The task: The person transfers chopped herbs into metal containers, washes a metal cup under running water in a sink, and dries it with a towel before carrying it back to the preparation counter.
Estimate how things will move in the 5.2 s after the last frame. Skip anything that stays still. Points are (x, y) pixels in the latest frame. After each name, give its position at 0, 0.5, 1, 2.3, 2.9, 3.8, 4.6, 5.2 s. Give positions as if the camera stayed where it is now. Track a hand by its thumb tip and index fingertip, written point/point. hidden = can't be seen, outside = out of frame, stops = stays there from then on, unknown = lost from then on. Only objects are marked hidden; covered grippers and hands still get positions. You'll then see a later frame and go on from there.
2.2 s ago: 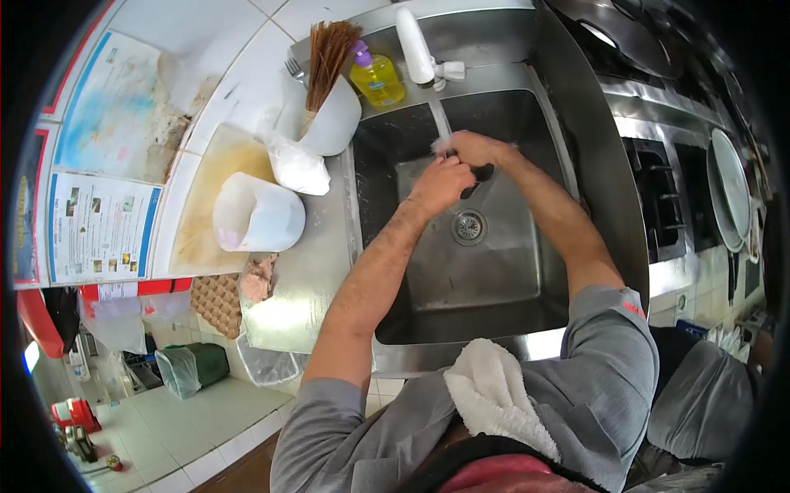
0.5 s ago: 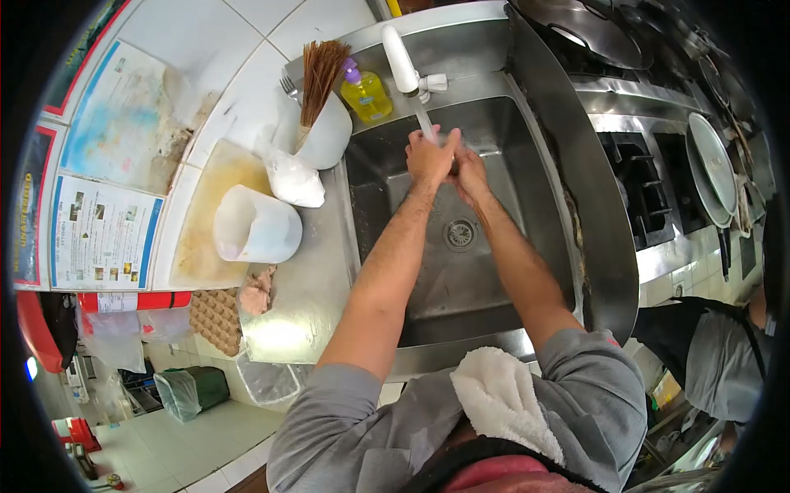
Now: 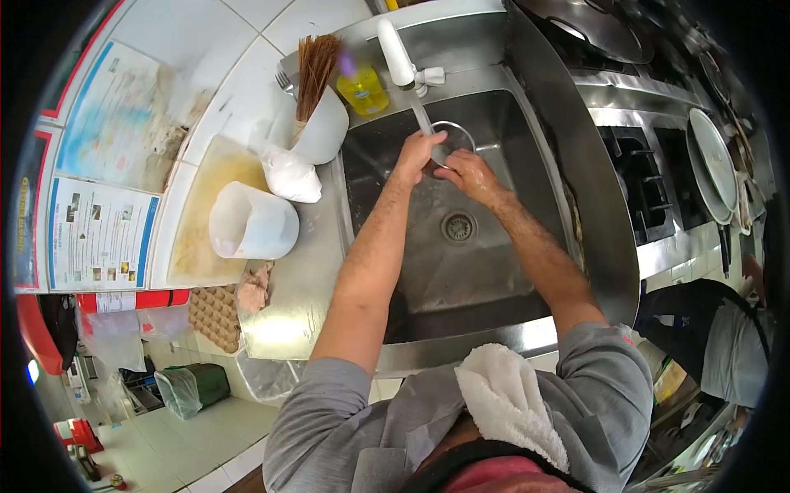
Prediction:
stainless steel cup: (451, 144) (431, 153) (439, 160) (404, 151) (446, 208) (317, 422) outside outside
left hand: (442, 128)/(447, 136) (420, 135)/(421, 135) (422, 139)/(429, 144) (420, 154)/(412, 157) (415, 206)/(435, 203) (303, 445)/(312, 425) outside outside
right hand: (440, 172)/(445, 161) (451, 153)/(448, 147) (422, 171)/(413, 165) (429, 138)/(425, 133) (435, 71)/(439, 64) (296, 402)/(301, 406) outside outside

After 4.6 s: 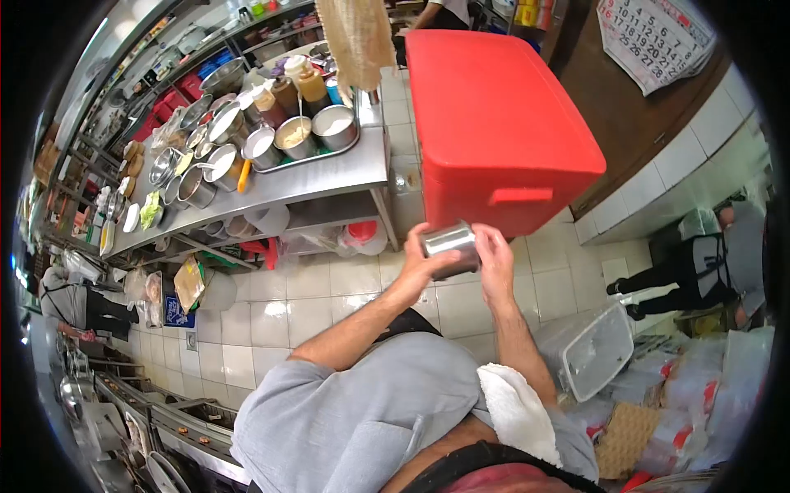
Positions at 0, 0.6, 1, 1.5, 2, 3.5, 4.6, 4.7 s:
stainless steel cup: (449, 250) (321, 206) (323, 183) (348, 76) (354, 63) (330, 131) (624, 204) (628, 215)
yellow and white striped towel: (358, 39) (358, 39) (319, 18) outside outside (360, 22) stops
left hand: (456, 257)/(426, 226) (325, 208)/(306, 190) (307, 181)/(307, 175) (328, 69)/(339, 67) (363, 69)/(329, 48) (310, 129)/(319, 118) (611, 173)/(625, 193) (618, 181)/(628, 202)
right hand: (480, 232)/(480, 223) (351, 72)/(381, 55) (372, 45)/(370, 43) (364, 86)/(358, 84) (374, 87)/(350, 75) (401, 95)/(400, 93) (650, 224)/(647, 212) (637, 222)/(634, 215)

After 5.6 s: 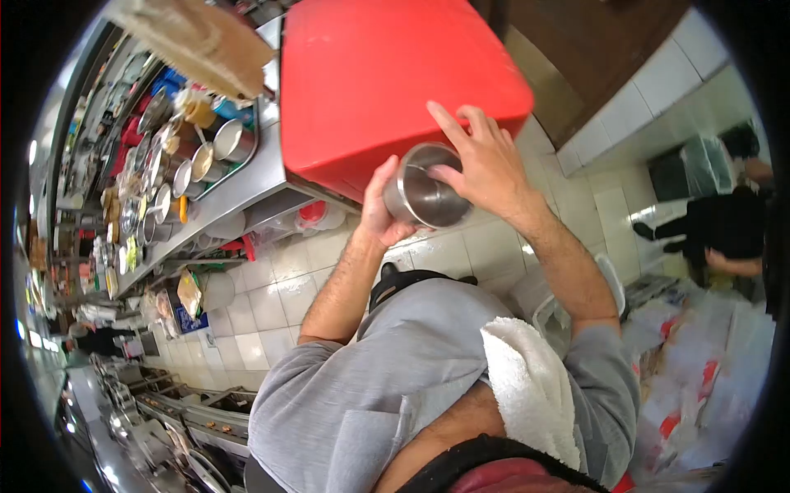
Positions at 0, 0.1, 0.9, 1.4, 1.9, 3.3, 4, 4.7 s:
stainless steel cup: (428, 187) (391, 190) (216, 226) (196, 141) (176, 131) (353, 158) (529, 52) (520, 11)
yellow and white striped towel: (195, 44) (195, 44) (195, 44) (162, 71) (166, 48) (184, 46) stops
left hand: (382, 158)/(426, 160) (340, 165)/(379, 159) (205, 223)/(207, 215) (171, 150)/(188, 134) (166, 136)/(171, 123) (325, 159)/(318, 135) (500, 34)/(498, 29) outside
right hand: (444, 169)/(440, 108) (408, 170)/(399, 115) (235, 90)/(251, 67) (199, 128)/(195, 131) (199, 136)/(190, 135) (612, 277)/(598, 267) (691, 203)/(686, 182) outside

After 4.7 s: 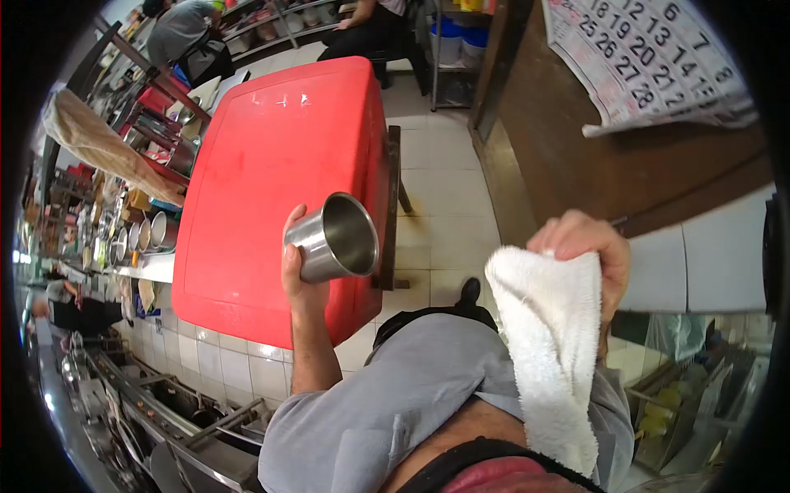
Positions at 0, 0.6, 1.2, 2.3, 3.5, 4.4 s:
stainless steel cup: (332, 239) (365, 107) (314, 51) (285, 23) (199, 52) (153, 121)
left hand: (286, 244)/(304, 206) (329, 112)/(324, 105) (289, 53)/(287, 58) (277, 21)/(270, 29) (193, 52)/(192, 58) (151, 120)/(151, 127)
right hand: (566, 264)/(551, 255) (532, 16)/(523, 12) outside outside outside (149, 49)/(145, 53)

